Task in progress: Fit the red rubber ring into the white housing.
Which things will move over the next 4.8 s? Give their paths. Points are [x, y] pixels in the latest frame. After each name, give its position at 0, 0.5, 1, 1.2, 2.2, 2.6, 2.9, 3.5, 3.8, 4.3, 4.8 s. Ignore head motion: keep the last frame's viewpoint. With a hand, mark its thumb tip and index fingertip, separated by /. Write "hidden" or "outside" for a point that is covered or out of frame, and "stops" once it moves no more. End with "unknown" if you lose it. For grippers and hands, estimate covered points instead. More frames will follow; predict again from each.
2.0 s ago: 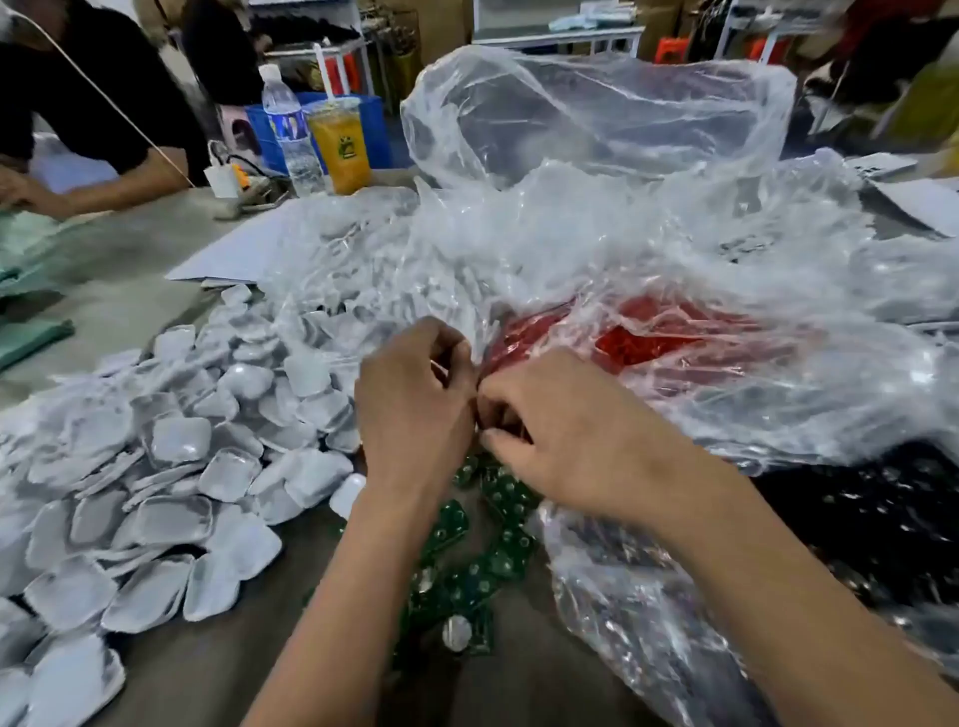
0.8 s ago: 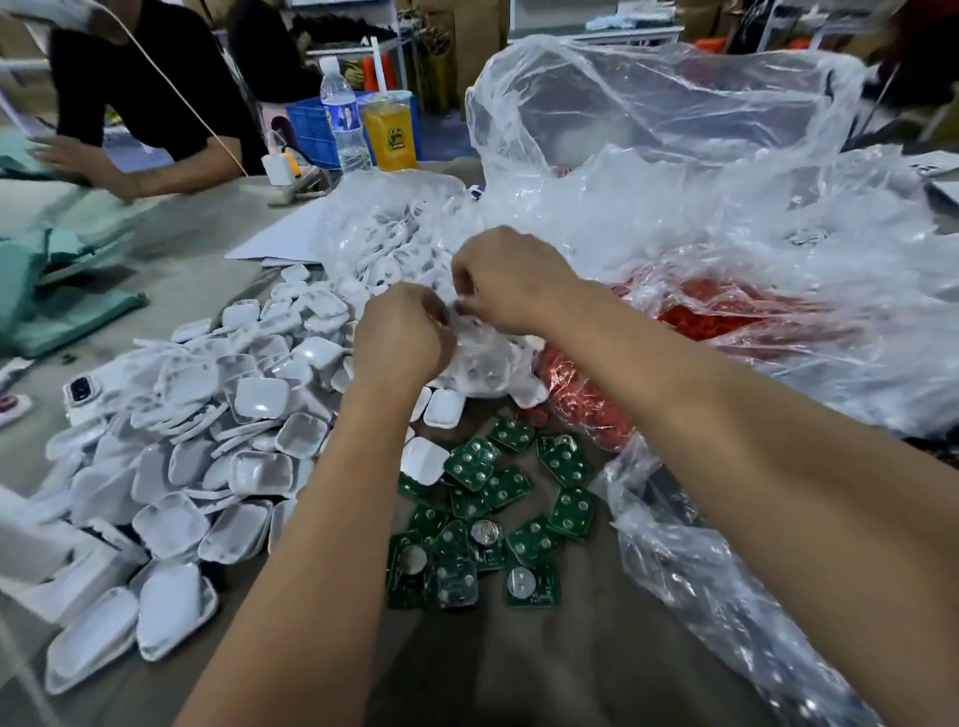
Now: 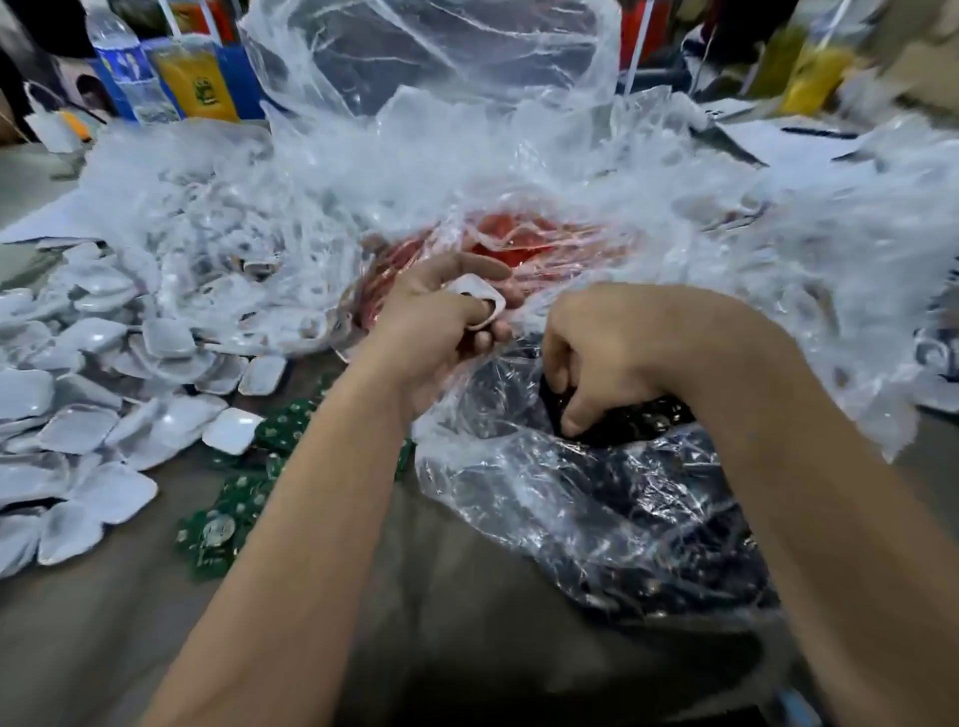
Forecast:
white plastic housing with two holes: [477, 300] [386, 325] [360, 351] [377, 357] [384, 358] [378, 354] [359, 337] [347, 358] [357, 366] [364, 362] [341, 356]
red rubber ring: hidden hidden hidden hidden hidden [427, 198] [327, 352] [382, 339] [381, 330] [366, 339] [365, 349]
left hand: [479, 321]/[506, 285] [366, 301]/[399, 299] [351, 326]/[373, 331] [356, 345]/[384, 334] [372, 350]/[385, 344] [370, 350]/[366, 347] [348, 355]/[345, 319] [345, 363]/[343, 338] [361, 363]/[355, 343] [358, 386]/[373, 343] [345, 364]/[365, 338]
right hand: [556, 431]/[557, 396] [582, 377]/[574, 360] [486, 233]/[472, 250] [482, 282]/[474, 287] [496, 251]/[509, 282] [436, 195]/[457, 260] [347, 360]/[313, 358] [386, 322]/[385, 329] [396, 319]/[379, 319] [384, 329]/[380, 338] [379, 336]/[373, 341]

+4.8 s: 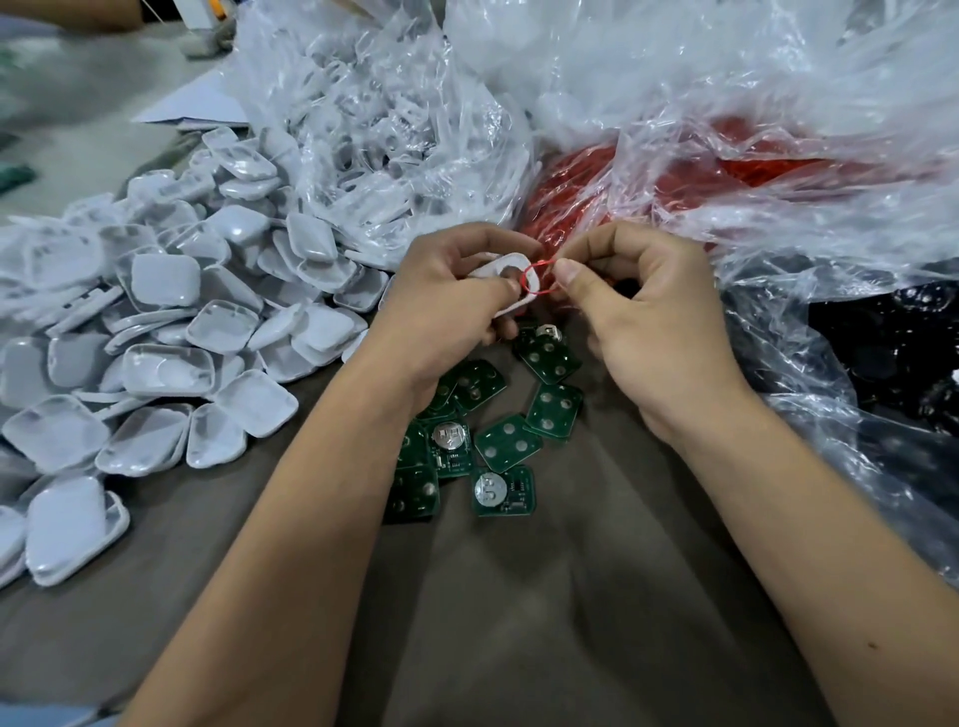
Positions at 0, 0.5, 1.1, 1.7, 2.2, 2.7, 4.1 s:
white plastic housing with two holes: [506, 282] [466, 262] [461, 248] [467, 250] [472, 248] [465, 267] [508, 273]
red rubber ring: [539, 277] [541, 265] [542, 242] [541, 239] [570, 227] [550, 244] [516, 267]
left hand: [508, 292]/[540, 263] [525, 275]/[519, 272] [531, 263]/[517, 263] [533, 247]/[516, 252] [485, 211]/[492, 235] [473, 215]/[493, 228] [500, 260]/[504, 252]
right hand: [559, 263]/[556, 268] [558, 257]/[559, 254] [553, 259]/[552, 242] [555, 249]/[563, 243] [568, 238]/[581, 232] [564, 249]/[569, 245] [538, 263]/[541, 267]

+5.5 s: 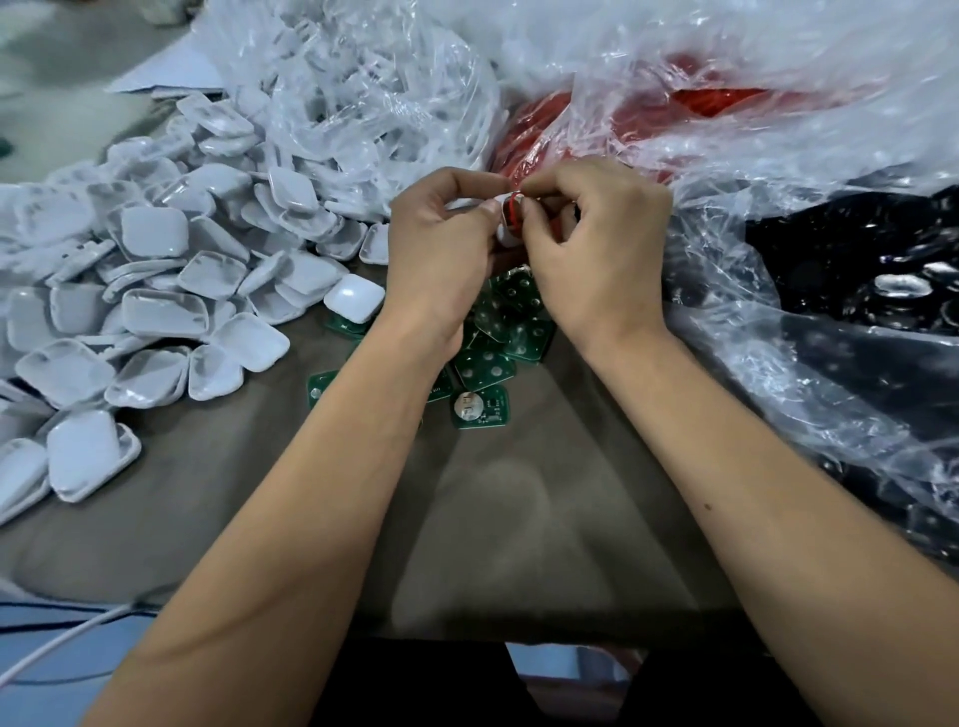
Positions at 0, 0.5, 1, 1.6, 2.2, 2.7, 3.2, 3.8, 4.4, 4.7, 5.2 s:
white plastic housing with two holes: [506, 219] [504, 220] [501, 211] [490, 208] [502, 169] [507, 175] [505, 184] [514, 188] [523, 177] [526, 183] [524, 191]
red rubber ring: [512, 211] [509, 211] [509, 211] [495, 202] [498, 185] [506, 191] [500, 195] [502, 191] [506, 177] [509, 179] [507, 189]
left hand: [489, 215]/[502, 203] [494, 223]/[506, 206] [495, 218]/[499, 202] [491, 209]/[484, 190] [491, 200]/[483, 172] [497, 201]/[491, 178] [507, 212]/[488, 184] [511, 219]/[492, 181] [516, 202]/[505, 170] [511, 199]/[507, 172] [511, 217]/[507, 169]
right hand: [533, 198]/[522, 190] [536, 208]/[523, 202] [537, 210]/[524, 212] [520, 199]/[503, 178] [513, 201]/[526, 209] [520, 194]/[518, 208] [516, 202]/[515, 214] [522, 198]/[519, 198] [521, 186]/[541, 192] [520, 191]/[537, 199] [517, 198]/[521, 194]

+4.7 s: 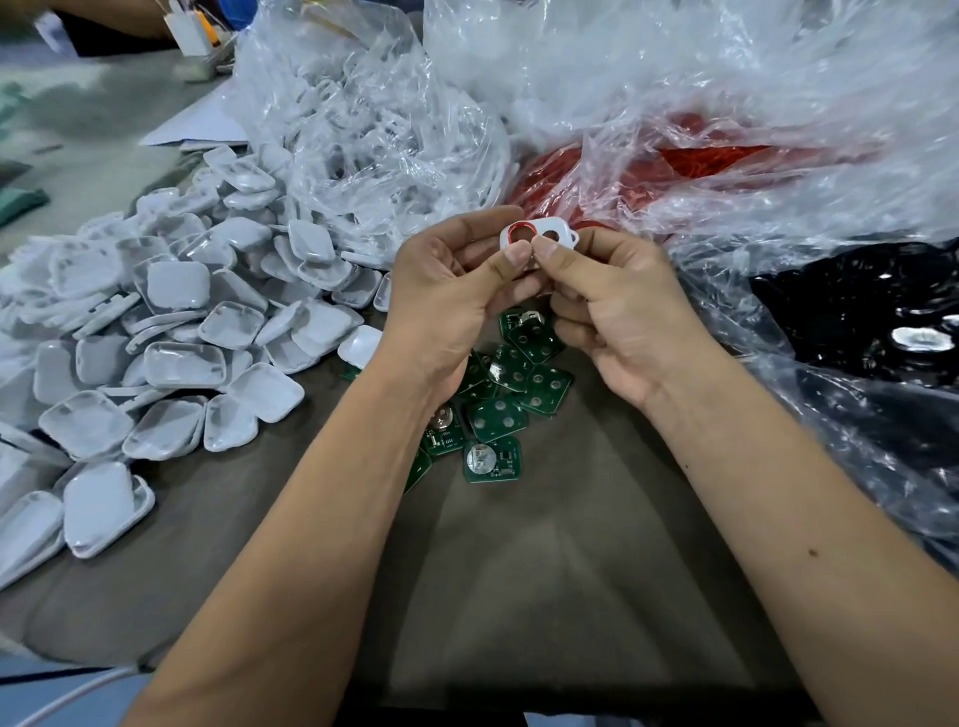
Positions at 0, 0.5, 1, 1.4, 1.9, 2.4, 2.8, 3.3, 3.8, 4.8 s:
white plastic housing with two holes: [538, 237] [535, 244] [508, 258] [460, 227] [467, 223] [475, 225] [504, 219] [519, 236] [531, 237] [517, 236]
red rubber ring: [521, 234] [519, 243] [492, 258] [445, 229] [467, 234] [480, 237] [505, 231] [525, 253] [535, 254] hidden
black oval lens: hidden hidden hidden [537, 272] [522, 274] [535, 269] [531, 260] [525, 251] [536, 252] hidden
left hand: [523, 252]/[519, 226] [523, 269]/[519, 223] [493, 248]/[494, 243] [430, 216]/[436, 223] [462, 234]/[447, 229] [474, 241]/[470, 234] [490, 230]/[490, 227] [510, 244]/[506, 249] [521, 245]/[522, 254] [499, 214]/[507, 227]
right hand: [532, 245]/[549, 253] [529, 251]/[532, 246] [542, 256]/[529, 253] [531, 296]/[529, 253] [516, 294]/[526, 265] [523, 279]/[532, 262] [533, 255]/[537, 243] [544, 246]/[547, 238] [521, 259]/[551, 239] [522, 248]/[540, 220]

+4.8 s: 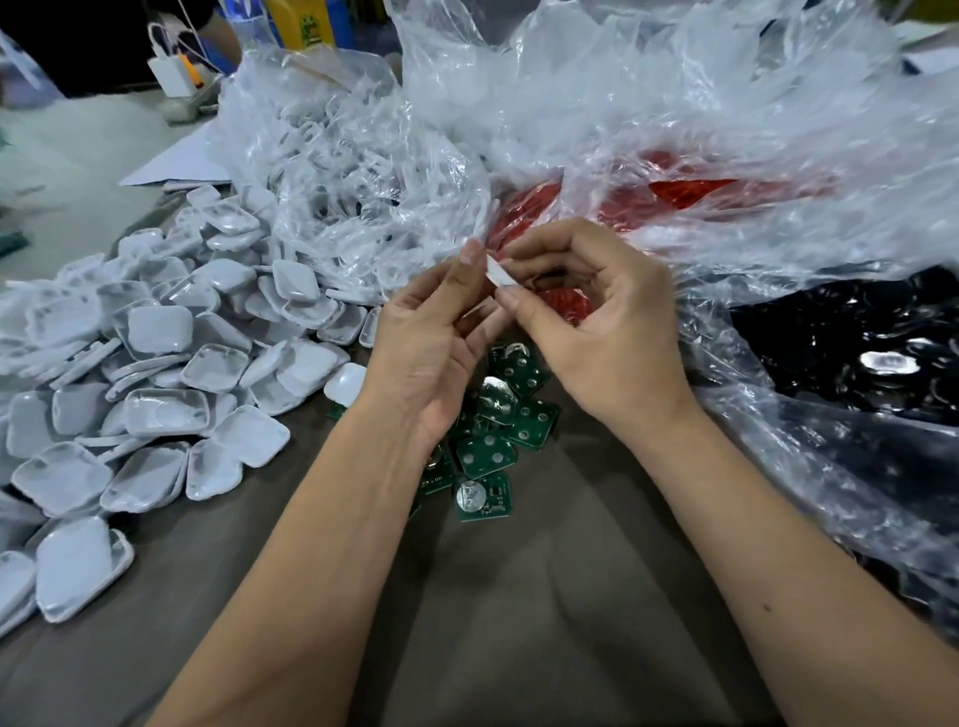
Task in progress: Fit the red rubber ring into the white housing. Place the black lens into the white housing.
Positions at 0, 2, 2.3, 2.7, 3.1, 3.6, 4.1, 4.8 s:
white plastic housing with two holes: [499, 274] [509, 251] [509, 252] [501, 251] [483, 255] [482, 280] [502, 299] [508, 310]
black oval lens: hidden [510, 260] [510, 261] [502, 258] [488, 257] [479, 290] [497, 309] [506, 312]
small white button: hidden hidden hidden hidden hidden [531, 274] [526, 275] [506, 289]
left hand: [481, 254]/[490, 264] [486, 231]/[527, 237] [486, 231]/[524, 240] [483, 231]/[520, 237] [466, 254]/[490, 241] [467, 263]/[512, 266] [493, 273]/[512, 283] [501, 277]/[515, 284]
right hand: [504, 286]/[521, 258] [711, 125]/[702, 121] [724, 112]/[712, 110] [778, 2]/[755, 11] [541, 151]/[536, 125] [536, 285]/[531, 261] [528, 284]/[526, 262] [524, 289]/[513, 280]

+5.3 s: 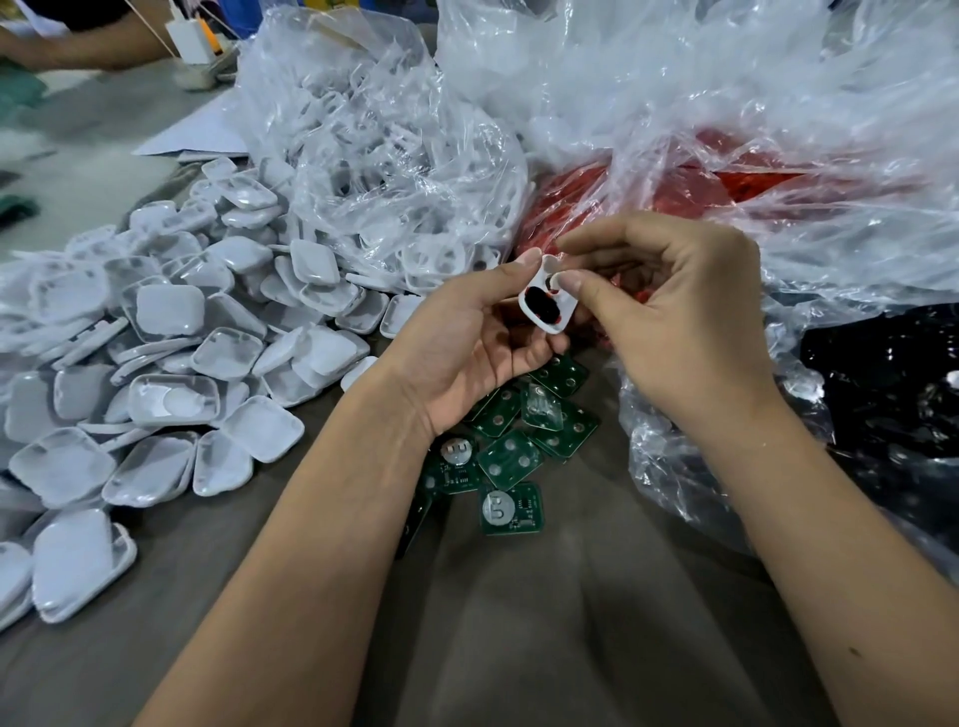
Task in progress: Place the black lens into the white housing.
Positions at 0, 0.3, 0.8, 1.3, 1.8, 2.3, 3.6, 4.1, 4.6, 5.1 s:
black oval lens: [542, 306] [542, 309] [543, 305] [542, 302] [541, 301] [535, 312] [554, 317] [554, 314] [555, 320] [553, 325]
small white button: [556, 280] [554, 286] [548, 278] [546, 274] [601, 239] [575, 261] [551, 289] [549, 285] [550, 290] [552, 296]
left hand: [541, 264]/[566, 282] [542, 269]/[565, 283] [541, 264]/[557, 285] [536, 262]/[556, 278] [535, 258]/[571, 277] [536, 296]/[571, 278] [550, 327]/[574, 284] stops
right hand: [562, 275]/[562, 242] [559, 279]/[560, 249] [560, 267]/[556, 248] [567, 262]/[551, 255] [610, 241]/[601, 219] [572, 264]/[582, 239] [551, 279]/[552, 270] [551, 278]/[552, 269] [549, 284]/[565, 274] [560, 287]/[571, 275]

